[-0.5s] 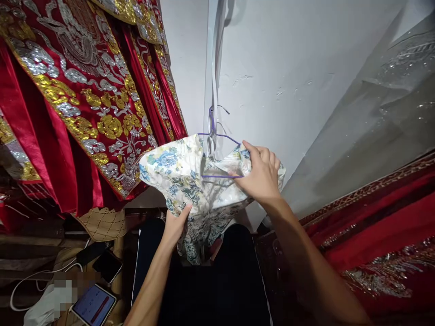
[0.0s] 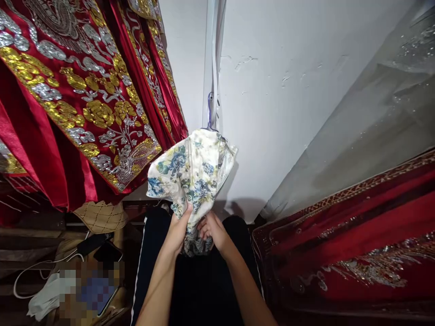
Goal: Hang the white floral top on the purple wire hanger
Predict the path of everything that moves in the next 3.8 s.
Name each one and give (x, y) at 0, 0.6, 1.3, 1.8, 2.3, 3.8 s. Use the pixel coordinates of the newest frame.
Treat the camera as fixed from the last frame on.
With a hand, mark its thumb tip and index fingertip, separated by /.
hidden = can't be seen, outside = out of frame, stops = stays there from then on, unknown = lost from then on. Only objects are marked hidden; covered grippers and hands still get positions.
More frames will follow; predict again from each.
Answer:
white floral top: (192, 181) (206, 183) (209, 188) (203, 180) (208, 182) (223, 211)
left hand: (190, 204)/(188, 197) (208, 222)/(209, 215) (206, 183)/(206, 175) (172, 137)/(175, 139) (165, 188)/(166, 189) (192, 217)/(182, 221)
right hand: (206, 208)/(200, 217) (206, 218)/(206, 229) (211, 152)/(208, 159) (207, 178)/(206, 185) (214, 204)/(212, 213) (247, 182)/(248, 162)

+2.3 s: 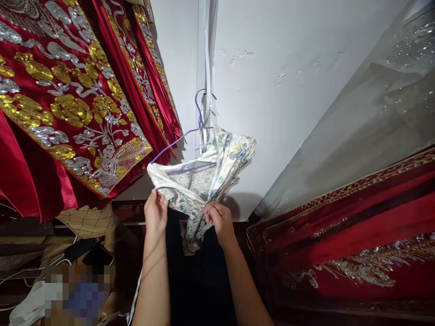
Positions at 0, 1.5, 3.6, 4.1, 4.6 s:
white floral top: (202, 183) (217, 214) (209, 192) (206, 185) (199, 225)
purple wire hanger: (198, 140) (198, 140) (198, 131) (196, 125) (160, 156)
left hand: (157, 189)/(158, 191) (185, 220)/(174, 225) (164, 140)/(167, 136) (167, 137)/(165, 134) (160, 146)/(166, 156)
right hand: (207, 206)/(205, 216) (241, 185)/(243, 163) unknown

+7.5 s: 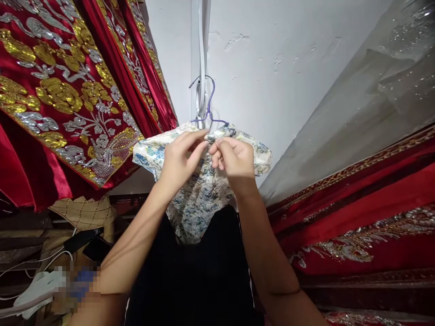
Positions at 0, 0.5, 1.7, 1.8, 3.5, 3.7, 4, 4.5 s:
white floral top: (202, 181) (191, 174) (194, 194) (192, 195) (215, 185) (214, 183) (219, 182) (204, 250)
purple wire hanger: (208, 121) (208, 121) (208, 121) (208, 121) (203, 125) (204, 123) (211, 109) (188, 189)
left hand: (206, 147)/(209, 137) (120, 160)/(124, 164) (179, 190)/(165, 200) (164, 195)/(150, 203) (169, 137)/(170, 133) (172, 133)/(176, 133) (186, 118)/(189, 109) (207, 153)/(191, 181)
right hand: (217, 141)/(211, 152) (205, 197)/(201, 209) (211, 161)/(204, 150) (215, 164)/(208, 160) unknown

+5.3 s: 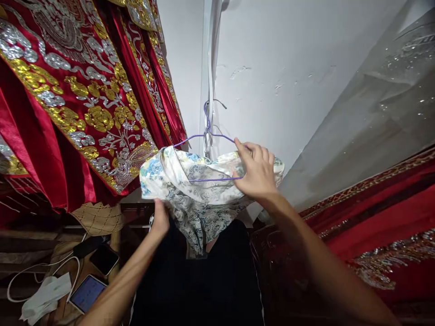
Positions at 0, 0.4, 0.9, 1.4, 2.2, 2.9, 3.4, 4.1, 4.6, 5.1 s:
white floral top: (204, 192) (194, 195) (201, 190) (203, 187) (192, 185) (203, 239) (193, 213) (197, 205) (209, 193) (216, 195)
purple wire hanger: (207, 147) (205, 145) (205, 145) (205, 145) (205, 145) (205, 145) (205, 145) (217, 150) (212, 139) (208, 141)
left hand: (159, 192)/(171, 187) (183, 210)/(181, 205) (200, 230)/(201, 230) (202, 213)/(203, 212) (131, 173)/(137, 178) (199, 204)/(212, 207) (168, 207)/(167, 212) (174, 155)/(180, 154) (175, 156)/(181, 154) (165, 153)/(166, 156)
right hand: (236, 171)/(233, 140) (207, 207)/(207, 216) (195, 224)/(197, 232) (206, 143)/(206, 157) (199, 204)/(197, 218) (206, 227)/(201, 221) (214, 172)/(211, 168) (221, 190)/(219, 183) (253, 162)/(269, 135) unknown

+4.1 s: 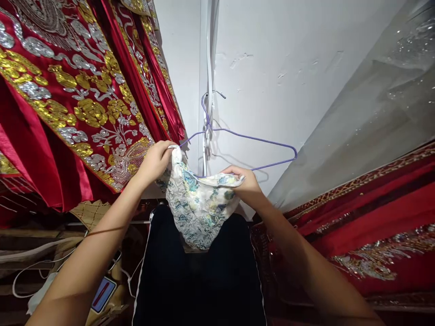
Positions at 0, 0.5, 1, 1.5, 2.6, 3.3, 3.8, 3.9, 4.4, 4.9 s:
white floral top: (198, 201) (210, 189) (218, 191) (211, 184) (188, 270) (208, 176) (204, 189) (201, 188) (204, 178) (209, 181)
purple wire hanger: (217, 145) (212, 134) (208, 135) (205, 132) (187, 200) (234, 121) (213, 139) stops
left hand: (173, 151)/(180, 149) (174, 152)/(181, 150) (163, 148)/(165, 152) (164, 152)/(167, 153) (188, 100)/(196, 134) (178, 183)/(180, 178) (196, 204)/(189, 194) (197, 207)/(193, 198) (201, 220)/(192, 210) (208, 225)/(209, 230)
right hand: (223, 186)/(220, 179) (256, 156)/(272, 128) unknown

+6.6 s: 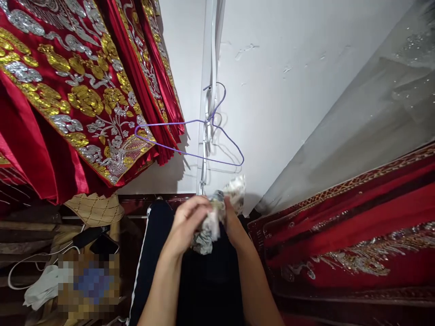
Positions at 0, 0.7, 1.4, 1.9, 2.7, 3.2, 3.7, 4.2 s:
white floral top: (216, 216) (200, 199) (205, 194) (222, 184) (218, 255) (175, 186) (202, 184) (190, 181)
purple wire hanger: (203, 136) (203, 136) (228, 138) (215, 127) (198, 174) (187, 124) (205, 131) (205, 131)
left hand: (207, 206)/(210, 213) (179, 200)/(164, 208) (177, 147)/(192, 135) (176, 132)/(175, 136) (213, 151)/(200, 177) unknown
right hand: (225, 195)/(205, 205) (215, 160)/(213, 164) (238, 171)/(234, 167) (268, 137)/(256, 149) (220, 199)/(209, 177) (213, 142)/(207, 111) (223, 165)/(227, 138) (203, 200)/(202, 211)

